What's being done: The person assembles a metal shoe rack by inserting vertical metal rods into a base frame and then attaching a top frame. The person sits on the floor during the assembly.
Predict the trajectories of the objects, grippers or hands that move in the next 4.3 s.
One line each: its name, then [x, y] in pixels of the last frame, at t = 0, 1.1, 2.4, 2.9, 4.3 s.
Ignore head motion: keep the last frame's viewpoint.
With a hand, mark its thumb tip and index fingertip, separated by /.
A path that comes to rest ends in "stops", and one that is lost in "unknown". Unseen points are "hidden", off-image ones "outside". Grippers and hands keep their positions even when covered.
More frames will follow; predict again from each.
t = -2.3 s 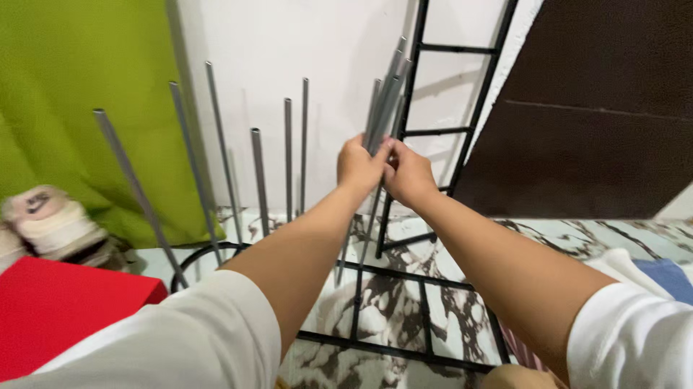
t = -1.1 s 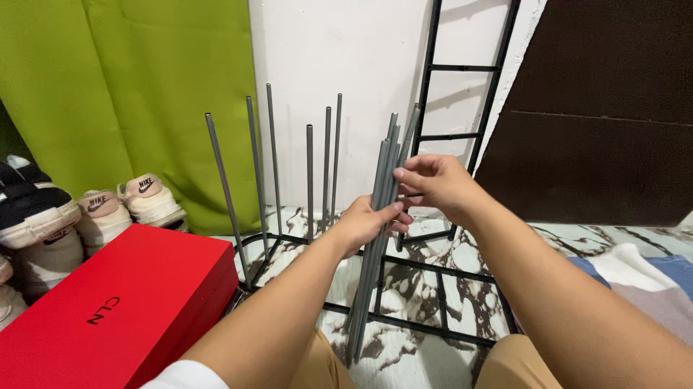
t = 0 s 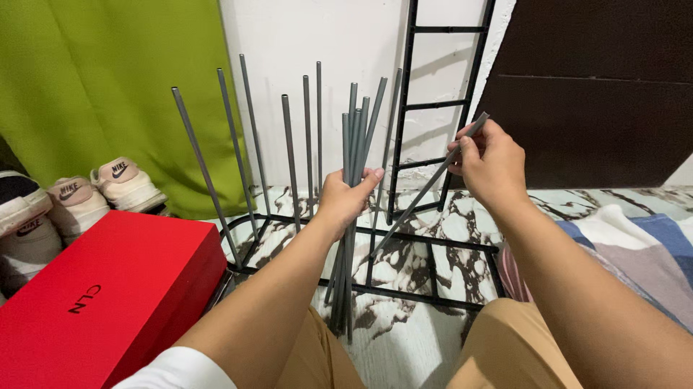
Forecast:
bundle of grey metal rods: [349, 211] [355, 189] [365, 137] [378, 106] [341, 206]
grey metal rod: [429, 184] [370, 177] [387, 163] [385, 153] hidden
left hand: [381, 172]/[375, 179] [384, 155]/[378, 166] [391, 108]/[389, 104] [403, 88]/[398, 98] [370, 167]/[374, 167]
right hand: [461, 138]/[458, 138] [377, 126]/[384, 123] [396, 109]/[396, 105] [398, 111]/[395, 93] [440, 125]/[441, 143]

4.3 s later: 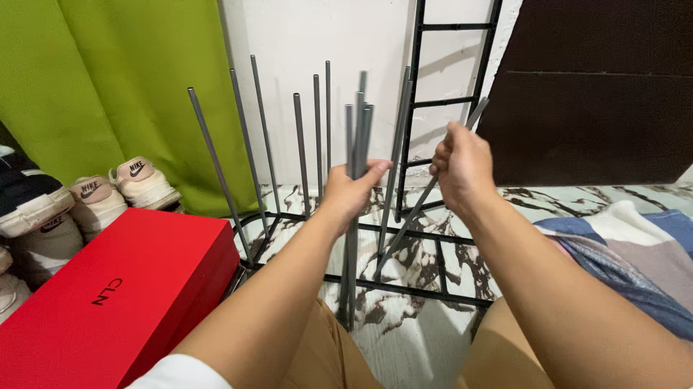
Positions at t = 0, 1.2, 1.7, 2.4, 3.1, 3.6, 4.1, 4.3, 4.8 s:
bundle of grey metal rods: [353, 205] [378, 140] [371, 145] [330, 184] [399, 224] [397, 175] [422, 165] [422, 166] [411, 167]
grey metal rod: [433, 184] [396, 187] [391, 186] [348, 191] [336, 185] stops
grey metal rod: hidden hidden hidden hidden [437, 182] [490, 175] [475, 173] [475, 173] [455, 167]
black ladder-like base frame: [375, 256] [375, 256] [375, 256] [353, 259] [347, 252] stops
left hand: [382, 167]/[386, 167] [417, 106]/[414, 107] [406, 116]/[406, 125] [350, 140]/[348, 141] [437, 191]/[443, 198] [425, 134]/[428, 151] [457, 135]/[454, 142] [457, 139]/[455, 147] [444, 137]/[440, 142]
right hand: [452, 126]/[452, 143] [402, 127]/[395, 152] [391, 125]/[372, 142] [344, 133]/[334, 145] [454, 155]/[443, 162] [511, 130]/[519, 145] [489, 132]/[493, 150] [488, 135]/[491, 150] [458, 131]/[462, 149]

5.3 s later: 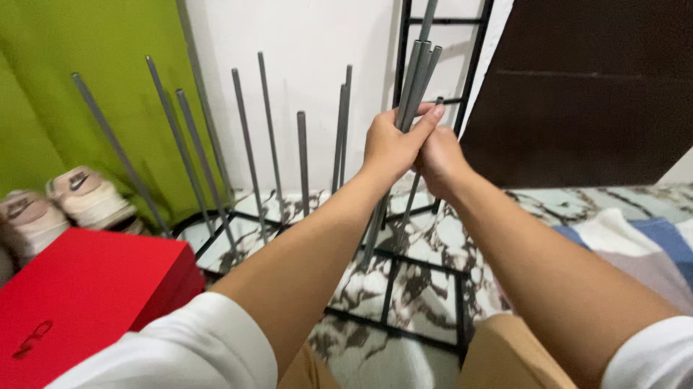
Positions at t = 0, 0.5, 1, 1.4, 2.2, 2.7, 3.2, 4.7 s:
bundle of grey metal rods: [397, 146] [417, 119] [384, 191] [386, 229] [357, 251] [357, 243] [374, 230] [384, 261]
grey metal rod: hidden hidden hidden hidden [462, 212] [474, 226] [459, 225] [416, 197]
left hand: [438, 113]/[430, 116] [448, 103]/[437, 107] [411, 124]/[397, 135] [410, 191]/[409, 188] [370, 221]/[387, 206] [376, 206]/[392, 206] [410, 193]/[407, 193] [403, 223]/[423, 228]
right hand: [417, 118]/[409, 137] [423, 107]/[412, 120] [433, 125]/[437, 133] [421, 117]/[424, 126] [493, 142]/[475, 156] [502, 167]/[506, 192] [479, 165]/[482, 184] [423, 188]/[410, 202]

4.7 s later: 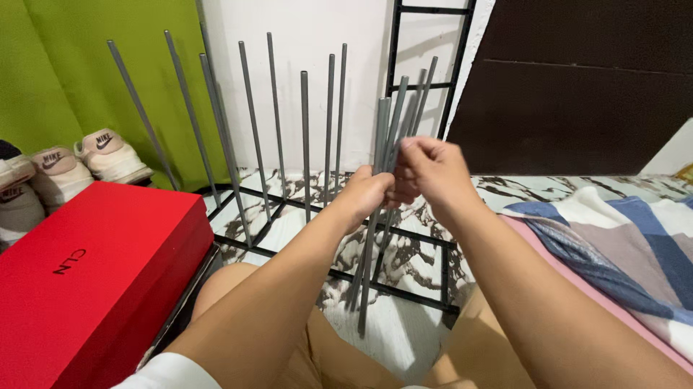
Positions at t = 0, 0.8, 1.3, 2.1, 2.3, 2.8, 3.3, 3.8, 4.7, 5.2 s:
bundle of grey metal rods: [375, 211] [356, 202] [363, 200] [399, 107] [396, 107] [435, 187] [495, 173] [460, 165] [462, 163] [468, 160]
grey metal rod: [381, 194] [457, 192] [454, 196] [400, 183] [399, 190] [390, 183] stops
grey metal rod: hidden hidden hidden hidden hidden [443, 177] [518, 159] [536, 171] [537, 170] [498, 150]
left hand: [392, 178]/[409, 183] [379, 171]/[392, 174] [386, 171]/[398, 175] [429, 114]/[420, 125] [426, 117]/[421, 127] [459, 168]/[461, 171] [517, 166]/[534, 168] [480, 137]/[485, 143] [487, 140]/[486, 155] [492, 139]/[487, 148]
right hand: [407, 139]/[397, 153] [499, 120]/[487, 159] [486, 132]/[479, 162] [402, 128]/[389, 141] [398, 132]/[384, 148] [478, 139]/[455, 136] [598, 84]/[568, 95] [628, 110]/[584, 134] [630, 108]/[588, 132] [536, 82]/[513, 110]

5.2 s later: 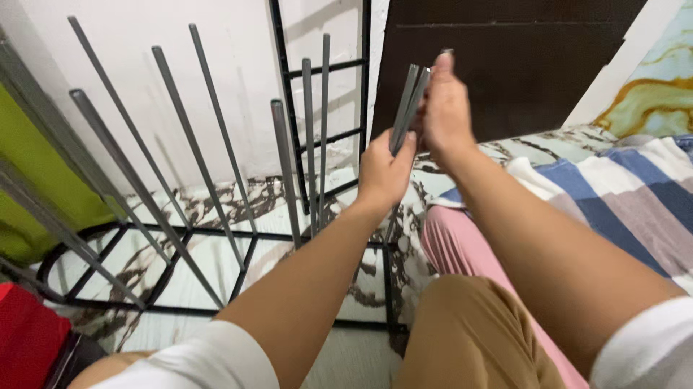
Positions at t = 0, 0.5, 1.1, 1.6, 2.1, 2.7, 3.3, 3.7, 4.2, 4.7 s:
bundle of grey metal rods: [390, 162] [389, 179] [398, 202] hidden hidden hidden hidden hidden hidden hidden
grey metal rod: [420, 146] [405, 150] [417, 187] stops
grey metal rod: hidden hidden [401, 204] [475, 202] [484, 199] [427, 188] [414, 194] [397, 159] stops
grey metal rod: hidden hidden hidden [371, 208] [369, 207] [375, 205] [357, 187] [447, 257] [441, 251] [440, 238]
left hand: [412, 134]/[409, 143] [405, 166]/[408, 157] [424, 204]/[427, 188] [390, 205]/[403, 195] [386, 201]/[395, 199] [390, 198]/[399, 198] [384, 169]/[393, 168] [463, 222]/[474, 219] [447, 226]/[455, 231] [449, 214]/[465, 200]
right hand: [451, 58]/[431, 94] [431, 53]/[414, 84] [414, 162]/[405, 155] [523, 118]/[527, 152] [532, 122]/[536, 150] [438, 109]/[451, 140] [405, 149]/[405, 148] [501, 130]/[477, 155] [493, 119]/[476, 177] [465, 114]/[469, 165]

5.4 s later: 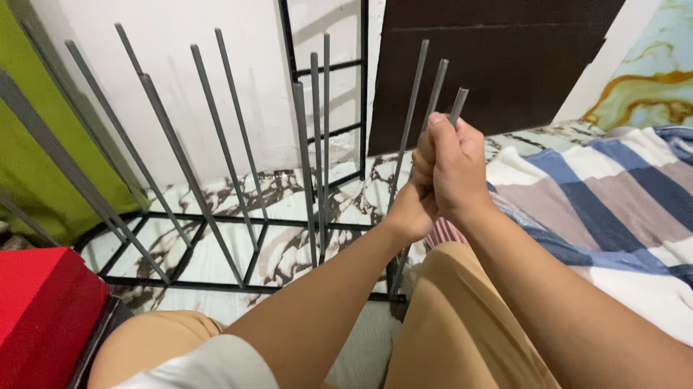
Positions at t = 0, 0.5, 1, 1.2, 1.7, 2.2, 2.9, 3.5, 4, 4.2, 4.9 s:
grey metal rod: [427, 194] [406, 168] [407, 154] [414, 155] stops
black arched ladder-like top frame: [328, 67] [328, 67] [328, 67] [328, 67] [328, 67] outside outside outside outside outside [220, 98]
left hand: [451, 189]/[453, 167] [383, 171]/[381, 157] [297, 102]/[298, 99] [301, 85]/[298, 75] [285, 4]/outside outside outside outside outside outside [35, 112]/[55, 128]
right hand: [435, 116]/[442, 149] [402, 88]/[417, 110] [408, 80]/[416, 97] [431, 44]/[445, 35] outside outside [203, 51]/[216, 6] outside outside [197, 5]/outside [336, 123]/[330, 125]

